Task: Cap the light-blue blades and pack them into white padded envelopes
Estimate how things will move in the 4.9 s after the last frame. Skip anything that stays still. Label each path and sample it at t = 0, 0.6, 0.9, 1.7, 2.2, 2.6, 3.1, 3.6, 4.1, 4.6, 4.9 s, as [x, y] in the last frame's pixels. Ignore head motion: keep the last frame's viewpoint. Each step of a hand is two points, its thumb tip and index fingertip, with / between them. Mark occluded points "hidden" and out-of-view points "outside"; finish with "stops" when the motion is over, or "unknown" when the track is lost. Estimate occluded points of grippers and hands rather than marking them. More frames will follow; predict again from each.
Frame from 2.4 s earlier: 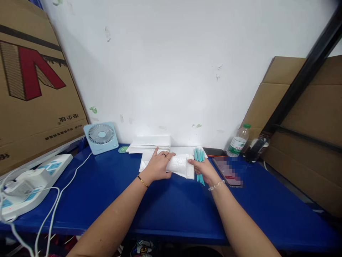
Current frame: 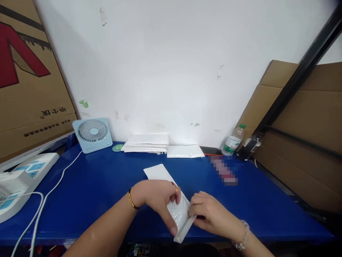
white padded envelope: [169, 198] [163, 195] [166, 189] [185, 147] [188, 148] stops
white padded envelope: [148, 138] [148, 138] [148, 138] [148, 138] [148, 139] [149, 141] [159, 157] [160, 158] [158, 152] [174, 147] [165, 138]
left hand: [173, 236]/[179, 205] [174, 214]/[180, 207] [173, 178]/[172, 176] [169, 167]/[167, 164] [169, 161]/[168, 160] [161, 151]/[165, 152] [158, 149]/[157, 145] [152, 143]/[153, 141] [160, 144]/[155, 138] [178, 134]/[165, 125] [172, 122]/[159, 114]
right hand: [191, 219]/[191, 220] [185, 225]/[181, 213] [188, 199]/[181, 198] [175, 140]/[176, 142] [167, 136]/[169, 137] [167, 136]/[169, 135] [184, 166]/[185, 160] [181, 167]/[176, 159] [184, 168]/[182, 155] [179, 181]/[176, 158] [178, 175]/[178, 172]

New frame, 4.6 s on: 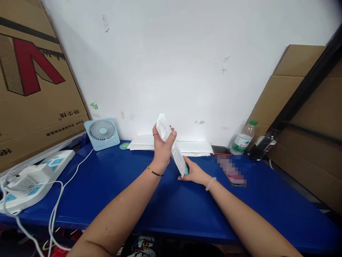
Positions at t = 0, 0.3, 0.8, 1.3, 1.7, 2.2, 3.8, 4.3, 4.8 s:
white padded envelope: [172, 145] [162, 137] [157, 135] [159, 141] [162, 148] [165, 145] [127, 160] stops
bunch of light-blue blades: [186, 170] [182, 167] [176, 170] [177, 172] [181, 173] [181, 173] [181, 173] [185, 170] [188, 172]
left hand: [174, 132]/[163, 123] [167, 120]/[157, 113] [167, 123]/[158, 110] [155, 127]/[148, 123] [151, 134]/[148, 133] [158, 132]/[151, 127] [135, 146]/[125, 137] [176, 174]/[177, 167] [179, 175]/[180, 164]
right hand: [180, 179]/[177, 157] [179, 173]/[179, 171] [181, 174]/[180, 171] [181, 176]/[178, 168] [184, 162]/[182, 161] [189, 157]/[188, 160] [194, 157]/[189, 153] [189, 176]/[184, 163] [199, 166]/[196, 163]

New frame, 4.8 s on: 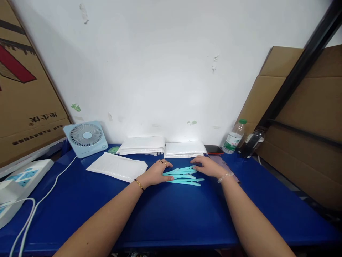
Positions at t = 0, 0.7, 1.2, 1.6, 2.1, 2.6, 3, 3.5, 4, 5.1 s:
bunch of light-blue blades: [183, 176] [179, 183] stops
left hand: [174, 180]/[174, 167] [171, 170]/[170, 171] [166, 167]/[166, 165] [167, 167]/[165, 170] [159, 180]/[158, 179] [165, 166]/[164, 167] [171, 171]/[170, 170] [166, 165]/[165, 167] [171, 178]/[169, 177] [169, 172]/[167, 174]
right hand: [194, 168]/[190, 165] [184, 170]/[185, 168] [188, 175]/[189, 172] [189, 168]/[190, 169] [192, 163]/[191, 165] [185, 164]/[188, 169] [195, 181]/[196, 178] [191, 170]/[193, 170] [186, 178]/[188, 177] [188, 173]/[189, 175]

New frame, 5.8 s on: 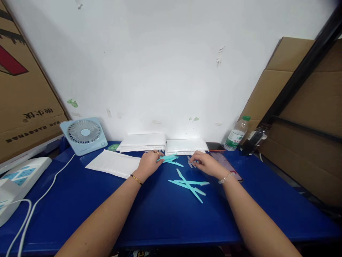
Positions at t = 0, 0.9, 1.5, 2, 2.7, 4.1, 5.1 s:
light-blue blade: [188, 188] [188, 188] [188, 188] [188, 188] [178, 169] [178, 165] [182, 173]
light-blue blade: [192, 183] [192, 183] [182, 176] [169, 162] hidden hidden hidden
left hand: [163, 159]/[163, 159] [167, 161]/[166, 162] [180, 176]/[177, 177] [170, 165]/[169, 161] [170, 167]/[169, 170] [174, 167]/[172, 170] [178, 174]/[176, 177]
right hand: [195, 164]/[191, 164] [192, 164]/[191, 163] [191, 179]/[190, 177] [194, 172]/[197, 170] [192, 169]/[194, 171] [193, 164]/[192, 165] [190, 174]/[189, 173]

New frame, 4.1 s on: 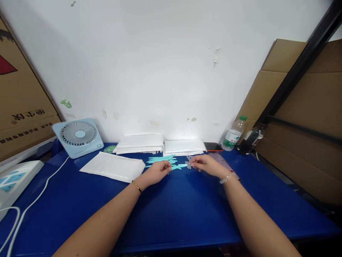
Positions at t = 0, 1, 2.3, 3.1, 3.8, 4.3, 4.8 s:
light-blue blade: [176, 166] [180, 174] [172, 184] stops
light-blue blade: hidden hidden hidden hidden [169, 160] [174, 163] [176, 179]
left hand: [172, 169]/[170, 172] [176, 175]/[174, 179] [163, 160]/[165, 160] [163, 161]/[165, 161] [163, 161]/[165, 161] [166, 164]/[168, 165] [164, 168]/[165, 166]
right hand: [191, 165]/[191, 166] [189, 175]/[187, 175] [189, 162]/[191, 163] [185, 163]/[185, 163] [187, 157]/[186, 158] [183, 162]/[181, 164] [192, 166]/[188, 166]

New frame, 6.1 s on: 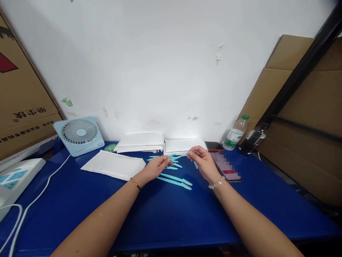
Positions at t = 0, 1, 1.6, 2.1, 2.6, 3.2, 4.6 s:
light-blue blade: hidden hidden [171, 164] [175, 172] hidden hidden hidden
left hand: [171, 159]/[172, 166] [167, 169]/[166, 166] [166, 164]/[165, 165] [171, 173]/[169, 174] [167, 168]/[168, 164] [167, 166]/[166, 168] [168, 164]/[167, 167]
right hand: [190, 153]/[191, 153] [196, 166]/[198, 165] [187, 165]/[186, 166] [183, 172]/[181, 173] [180, 169]/[181, 169] [197, 164]/[196, 165] [192, 154]/[191, 154]

